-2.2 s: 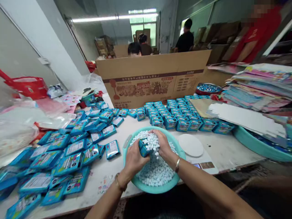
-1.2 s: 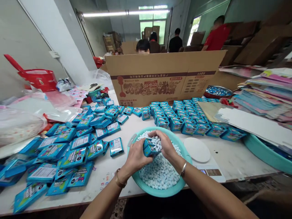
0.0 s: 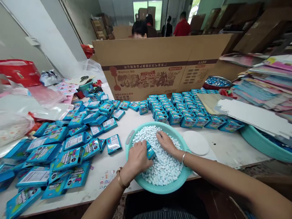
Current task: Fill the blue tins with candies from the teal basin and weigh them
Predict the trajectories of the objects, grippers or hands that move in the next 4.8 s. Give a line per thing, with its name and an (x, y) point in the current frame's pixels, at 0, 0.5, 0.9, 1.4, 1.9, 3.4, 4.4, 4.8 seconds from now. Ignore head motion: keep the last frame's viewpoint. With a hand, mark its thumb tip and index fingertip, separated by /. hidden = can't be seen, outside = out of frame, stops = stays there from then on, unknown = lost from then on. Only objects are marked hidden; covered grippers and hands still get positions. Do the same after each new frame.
blue candy tin: (149, 149) (148, 146) (148, 144) (150, 141) (149, 142) (153, 140) (199, 135) (198, 135)
blue candy tin: (150, 155) (147, 151) (146, 150) (149, 148) (149, 149) (151, 150) (143, 145) (141, 143)
left hand: (148, 159)/(147, 147) (149, 155)/(144, 138) (150, 156)/(145, 139) (152, 154)/(146, 138) (151, 154)/(146, 137) (153, 157)/(150, 133) (148, 147)/(139, 140) (145, 143)/(136, 138)
right hand: (155, 133)/(154, 134) (156, 128)/(154, 130) (156, 126)/(154, 130) (156, 126)/(152, 131) (157, 127)/(150, 131) (158, 147)/(154, 134) (206, 137)/(204, 127) (169, 163)/(165, 148)

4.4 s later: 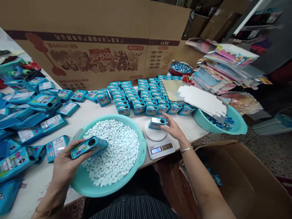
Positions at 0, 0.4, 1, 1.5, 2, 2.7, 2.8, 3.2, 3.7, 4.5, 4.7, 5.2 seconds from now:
blue candy tin: (157, 123) (156, 124) (156, 124) (156, 124) (156, 124) (156, 124) (156, 124) (156, 124) (154, 112) (102, 101) stops
blue candy tin: (87, 148) (83, 146) (80, 149) (90, 152) (91, 152) (95, 152) (95, 152) (95, 152) (95, 152) (95, 152) (95, 152) (99, 121)
left hand: (94, 150)/(85, 142) (89, 145)/(80, 140) (87, 148)/(79, 142) (94, 154)/(93, 143) (95, 153)/(92, 140) (84, 158)/(69, 135) (85, 155)/(73, 130) (136, 128)/(135, 108) (150, 116)/(149, 110) (101, 105)/(91, 93) (96, 144)/(96, 120) (98, 127)/(99, 114)
right hand: (161, 126)/(161, 116) (117, 163)/(116, 146) (110, 143)/(109, 146) (159, 111)/(158, 117) (175, 103)/(172, 109) (183, 106)/(182, 111) (186, 107)/(185, 112) (185, 105)/(182, 112) (187, 109)/(189, 114) (122, 136)/(124, 137) (118, 164)/(115, 142) (116, 144)/(115, 142)

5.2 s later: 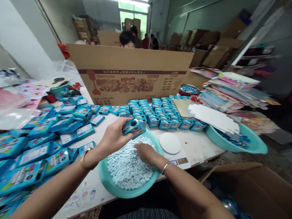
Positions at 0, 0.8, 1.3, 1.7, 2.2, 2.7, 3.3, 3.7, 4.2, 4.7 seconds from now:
blue candy tin: (133, 127) (170, 137) stops
left hand: (133, 131)/(133, 122) (153, 118)/(146, 103) (112, 136)/(104, 126) (130, 130)/(124, 120) (171, 142)/(171, 129) (172, 143)/(171, 130) (170, 142)/(169, 129) (170, 143)/(169, 130) (170, 142)/(168, 129) (171, 143)/(171, 131)
right hand: (136, 151)/(135, 150) (133, 142)/(132, 142) (139, 141)/(137, 142) (154, 134)/(154, 136) (187, 119)/(185, 122) (188, 119)/(186, 123) (190, 120)/(188, 124) (187, 120)/(185, 124) (192, 119)/(192, 125) (193, 119)/(192, 124)

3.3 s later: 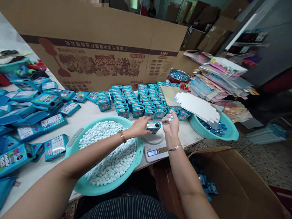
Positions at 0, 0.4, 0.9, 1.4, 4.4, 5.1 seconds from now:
blue candy tin: (153, 127) (154, 127) (154, 127) (154, 127) (105, 108) (105, 108)
blue candy tin: (93, 97) (93, 97) (93, 97) (93, 97) (20, 162) (78, 150)
blue candy tin: (46, 100) (46, 100) (46, 100) (46, 100) hidden (105, 119)
left hand: (151, 133)/(152, 119) (152, 133)/(152, 120) (151, 133)/(152, 119) (153, 133)/(154, 121) outside/(28, 153) (51, 156)/(83, 143)

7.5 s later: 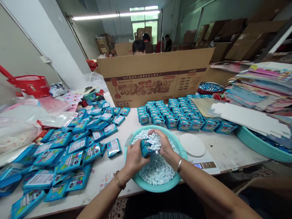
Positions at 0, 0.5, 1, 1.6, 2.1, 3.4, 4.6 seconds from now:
blue candy tin: (145, 151) (149, 151) (151, 151) (145, 156) (150, 154) (147, 149) (144, 148)
blue candy tin: (146, 146) (150, 145) (152, 145) (145, 148) (148, 148) (147, 142) (143, 139)
left hand: (146, 157)/(144, 141) (150, 157)/(147, 141) (151, 155)/(146, 140) (145, 161)/(143, 145) (146, 160)/(146, 147) (149, 155)/(144, 139) (146, 154)/(141, 138)

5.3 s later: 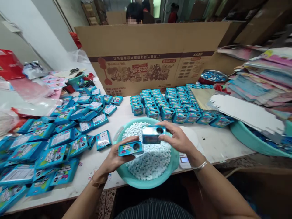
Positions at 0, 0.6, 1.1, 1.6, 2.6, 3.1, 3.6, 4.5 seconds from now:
blue candy tin: (130, 148) (120, 146) (119, 145) (120, 147) hidden hidden (119, 147) (127, 147)
blue candy tin: (154, 134) (188, 131) stops
left hand: (135, 156)/(135, 139) (127, 150)/(117, 139) (125, 147)/(115, 139) (125, 146)/(116, 141) unknown
right hand: (160, 136)/(156, 126) (194, 131)/(191, 123) (149, 170)/(146, 153) (144, 151)/(141, 151) (199, 116)/(196, 121) (212, 110)/(206, 115) (215, 111)/(213, 116) (219, 113)/(217, 117)

